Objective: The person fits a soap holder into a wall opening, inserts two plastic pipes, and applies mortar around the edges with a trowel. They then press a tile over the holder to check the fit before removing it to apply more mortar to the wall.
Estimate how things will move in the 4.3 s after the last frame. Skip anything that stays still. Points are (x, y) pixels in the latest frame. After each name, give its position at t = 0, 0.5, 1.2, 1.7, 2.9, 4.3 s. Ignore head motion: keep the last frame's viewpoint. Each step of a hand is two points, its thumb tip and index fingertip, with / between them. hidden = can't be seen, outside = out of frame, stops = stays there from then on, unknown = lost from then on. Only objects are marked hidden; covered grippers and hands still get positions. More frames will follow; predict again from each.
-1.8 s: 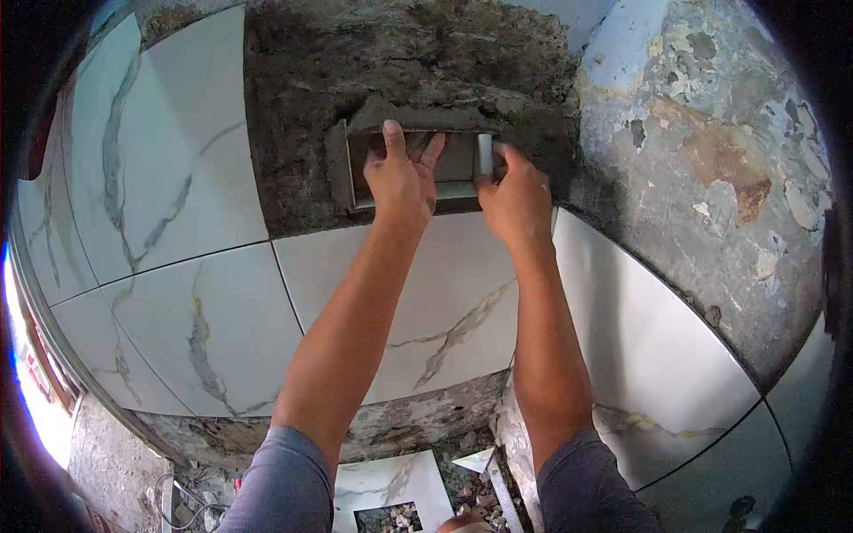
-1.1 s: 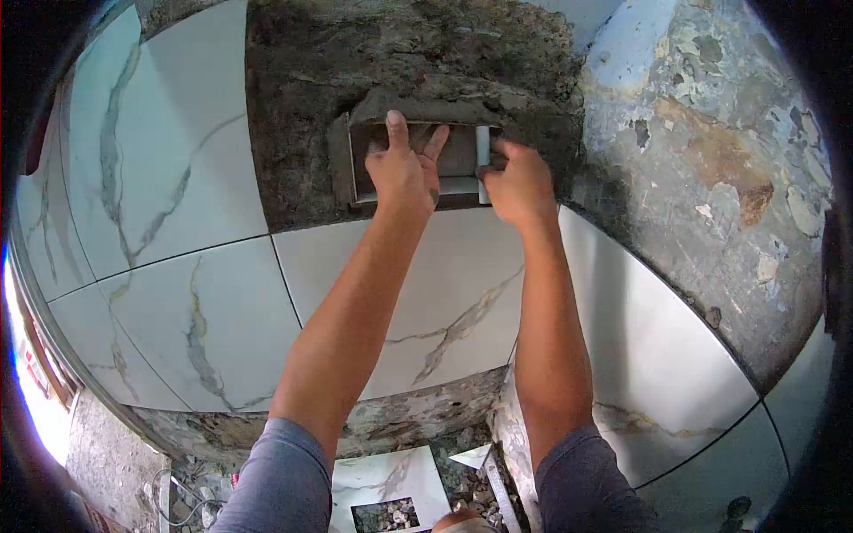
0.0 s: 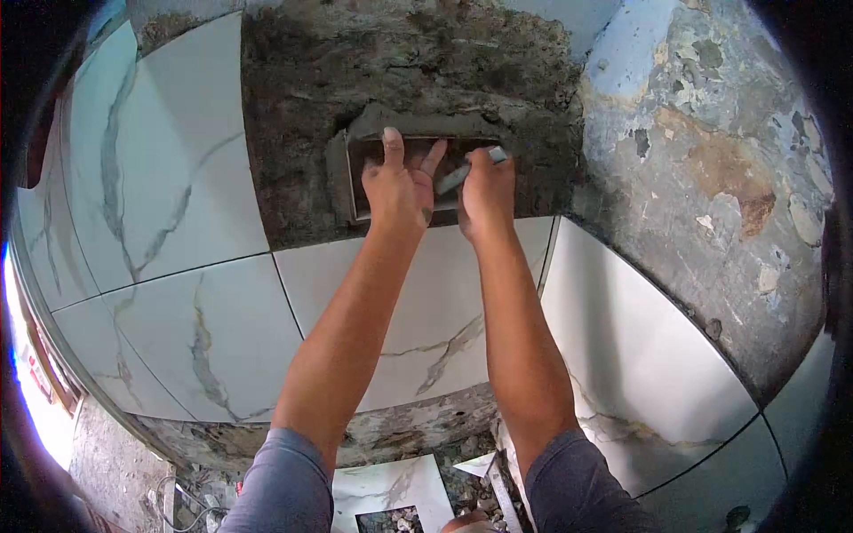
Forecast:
right hand: (471, 157)/(481, 160) (463, 149)/(461, 150) (461, 154)/(477, 156) (460, 157)/(475, 151) (470, 156)/(481, 147) (476, 159)/(491, 148)

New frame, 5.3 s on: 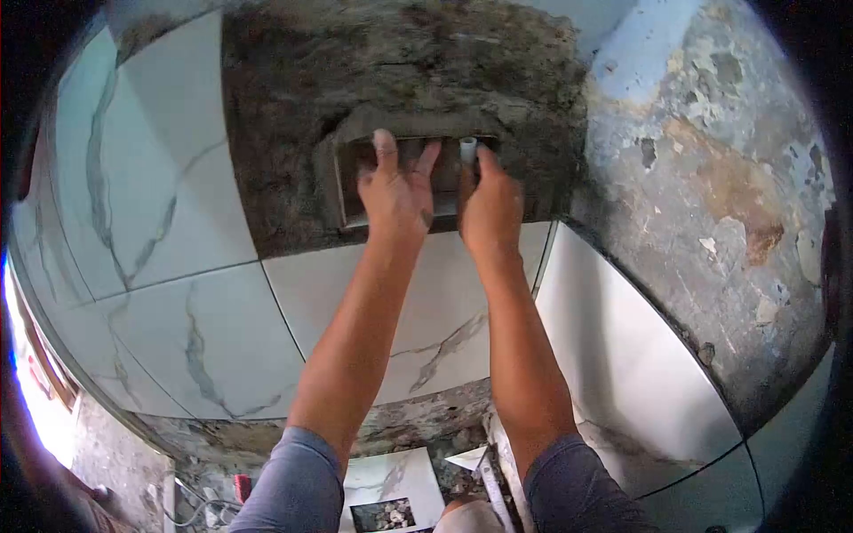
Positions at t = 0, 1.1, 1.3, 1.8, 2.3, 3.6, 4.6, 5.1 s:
short white plastic pipe: (467, 171) (474, 169) (474, 167) (460, 162) (455, 167) (471, 170) (512, 181) (482, 173)
right hand: (474, 174)/(480, 153) (478, 165)/(489, 155) (476, 164)/(484, 160) (461, 156)/(463, 148) (467, 159)/(456, 150) (466, 168)/(481, 158) (501, 185)/(528, 160) (478, 181)/(500, 142)

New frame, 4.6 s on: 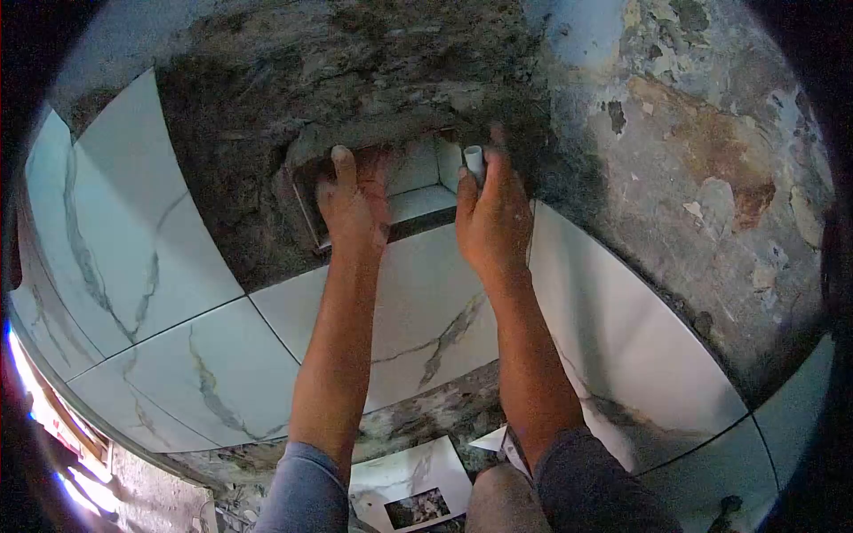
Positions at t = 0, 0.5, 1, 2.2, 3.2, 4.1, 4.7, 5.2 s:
short white plastic pipe: (475, 172) (441, 170) (442, 172) (434, 157) (439, 156) (414, 156) (416, 154) (436, 155)
right hand: (463, 179)/(488, 148) (440, 179)/(455, 134) (436, 181)/(458, 134) (426, 164)/(442, 146) (429, 160)/(445, 142) (410, 157)/(417, 148) (410, 154)/(423, 146) (431, 156)/(443, 144)

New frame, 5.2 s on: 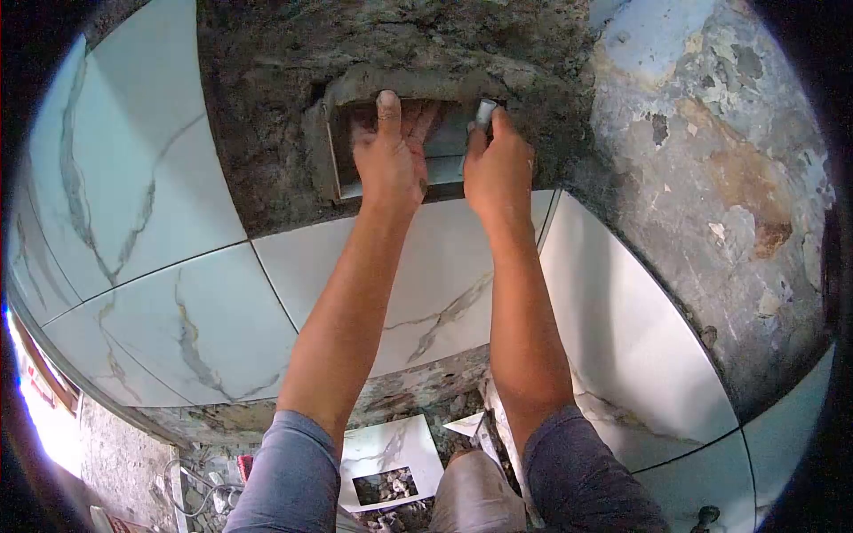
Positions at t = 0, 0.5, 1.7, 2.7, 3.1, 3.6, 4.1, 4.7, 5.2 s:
short white plastic pipe: (481, 124) (478, 125) (464, 130) (464, 127) (463, 126) (464, 123) (464, 128) (464, 131) (469, 137)
right hand: (478, 124)/(490, 115) (474, 126)/(488, 118) (463, 150)/(470, 135) (462, 116)/(470, 117) (459, 138)/(472, 130) (461, 142)/(467, 130) (464, 155)/(471, 135) (467, 159)/(472, 139) (479, 204)/(504, 178)

